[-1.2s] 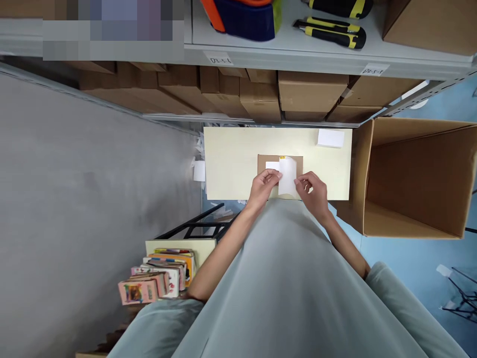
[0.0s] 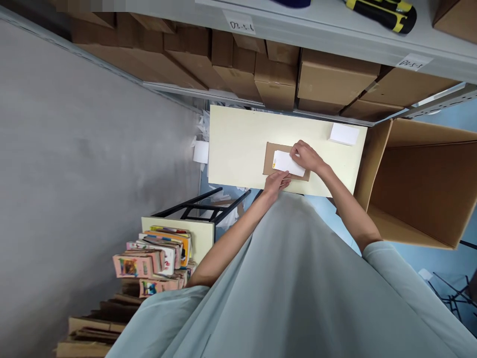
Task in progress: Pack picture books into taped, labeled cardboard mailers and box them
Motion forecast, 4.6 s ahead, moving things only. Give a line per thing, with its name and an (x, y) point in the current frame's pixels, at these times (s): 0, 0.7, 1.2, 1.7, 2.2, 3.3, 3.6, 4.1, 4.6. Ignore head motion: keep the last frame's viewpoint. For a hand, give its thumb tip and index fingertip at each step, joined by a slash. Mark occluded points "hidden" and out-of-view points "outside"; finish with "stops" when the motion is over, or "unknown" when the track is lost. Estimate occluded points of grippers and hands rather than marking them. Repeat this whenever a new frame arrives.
left hand: (291, 170)/(287, 175) (290, 169)/(287, 171) (289, 169)/(287, 171) (284, 172)/(286, 171) (279, 178)/(283, 164) (279, 170)/(283, 154) (276, 174)/(285, 162) (272, 176)/(270, 163) (264, 147)/(264, 144)
right hand: (293, 154)/(292, 157) (290, 151)/(287, 155) (290, 152)/(287, 154) (289, 174)/(287, 164) (294, 176)/(295, 164) (293, 172)/(295, 157) (296, 177)/(296, 164) (300, 177)/(307, 164) (308, 160)/(308, 163)

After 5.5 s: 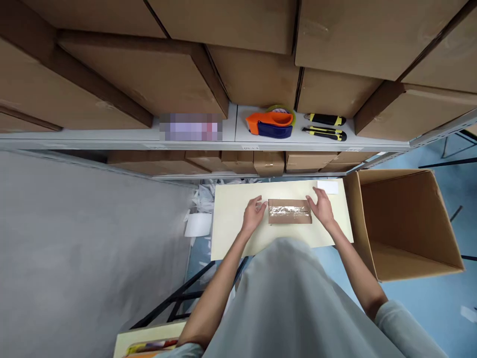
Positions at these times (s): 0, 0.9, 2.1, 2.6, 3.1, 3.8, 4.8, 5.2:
orange and blue tape dispenser: (271, 122) (278, 167) (305, 242) (307, 246) (310, 230) (332, 211) stops
left hand: (267, 199)/(264, 196) (263, 179)/(254, 162) (297, 247)/(293, 241) (291, 242)/(288, 244) (294, 224)/(288, 227) (289, 210)/(287, 212) (311, 221)/(306, 205) (309, 224)/(306, 208)
right hand: (307, 194)/(310, 187) (279, 182)/(286, 169) (305, 263)/(311, 250) (310, 264)/(316, 257) (314, 242)/(318, 238) (330, 219)/(341, 219) (327, 217)/(336, 214) (334, 216)/(335, 215)

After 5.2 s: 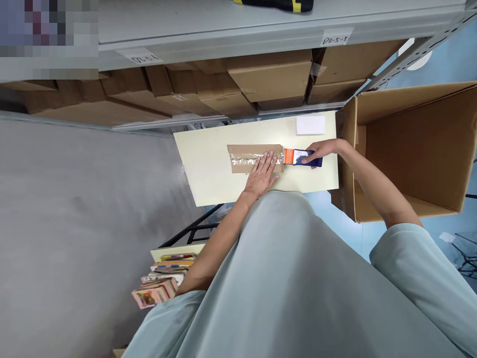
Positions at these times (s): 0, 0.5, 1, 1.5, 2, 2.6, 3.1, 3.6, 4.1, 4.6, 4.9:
small brown cardboard mailer box: (256, 158) (260, 158) (286, 164) (264, 170) (266, 168) (269, 168) (266, 169) (270, 172) (270, 169) (276, 167) (275, 167)
orange and blue tape dispenser: (302, 157) (317, 159) (328, 166) (274, 176) (283, 173) (308, 161) (308, 167) (279, 175) (272, 176) (325, 163) (320, 159)
left hand: (279, 175)/(276, 156) (286, 174)/(283, 149) (287, 179)/(285, 143) (267, 187)/(253, 152) (271, 183)/(260, 150) (274, 184)/(262, 150) (286, 179)/(289, 148) (269, 189)/(255, 156) (268, 185)/(255, 157) (268, 186)/(256, 157) (273, 184)/(256, 156)
right hand: (301, 167)/(309, 165) (312, 169)/(324, 166) (325, 178)/(338, 173) (268, 192)/(287, 182) (277, 189)/(299, 181) (297, 171)/(313, 166) (301, 178)/(316, 174) (270, 186)/(282, 180) (260, 190)/(275, 181) (315, 174)/(331, 167) (309, 169)/(326, 164)

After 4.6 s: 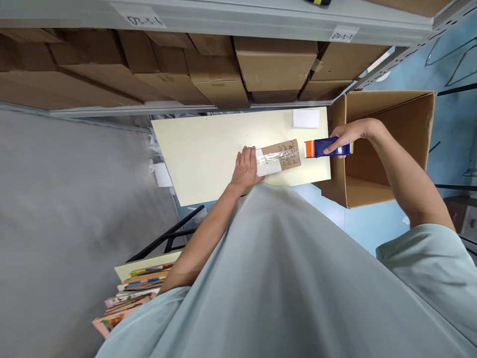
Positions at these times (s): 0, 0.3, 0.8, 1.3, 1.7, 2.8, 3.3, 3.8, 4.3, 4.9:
small brown cardboard mailer box: (274, 158) (273, 158) (270, 158) (274, 152) (262, 152) (265, 153) (268, 151) (268, 151) (268, 151) (263, 151)
orange and blue tape dispenser: (327, 148) (319, 147) (320, 149) (306, 148) (290, 146) (311, 144) (298, 112) outside outside outside
left hand: (268, 176)/(254, 147) (273, 174)/(255, 146) (301, 165)/(296, 135) (276, 174)/(263, 136) (257, 174)/(245, 139) (289, 166)/(282, 132) (293, 152)/(292, 111) (171, 21)/outside (186, 28)/outside (277, 167)/(274, 146)

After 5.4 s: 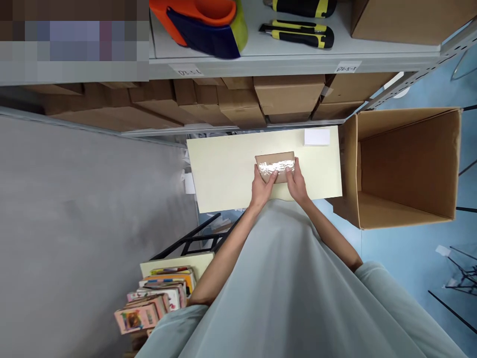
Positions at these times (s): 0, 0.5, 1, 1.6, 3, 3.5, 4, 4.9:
small brown cardboard mailer box: (275, 167) (278, 165) (272, 166) (268, 172) (390, 183) (374, 161) (372, 150) (410, 151)
white adhesive label: hidden (274, 150) (270, 166) (268, 172) (393, 180) hidden hidden hidden
left hand: (273, 173)/(258, 157) (263, 169)/(260, 155) (255, 182)/(254, 172) (249, 184)/(255, 186) (386, 178)/(386, 168) (369, 155)/(369, 149) (364, 146)/(366, 138) (345, 178)/(340, 180)
right hand: (289, 166)/(296, 155) (287, 170)/(288, 157) (274, 192)/(276, 185) (292, 173)/(293, 168) (387, 199)/(380, 199) (372, 171)/(367, 171) (369, 162)/(368, 163) (383, 168)/(372, 166)

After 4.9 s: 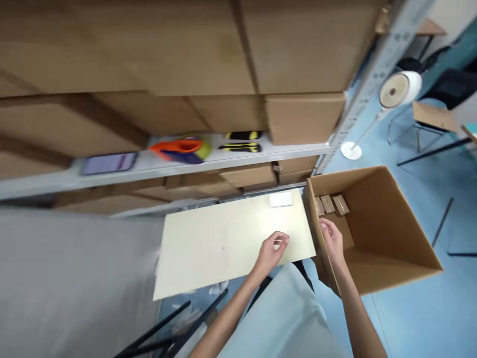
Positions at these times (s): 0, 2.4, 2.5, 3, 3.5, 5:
pink picture book: hidden outside outside outside (172, 286) (157, 277)
right hand: (323, 224)/(319, 221) outside outside outside (164, 306)/(185, 288) (132, 297)/(148, 279)

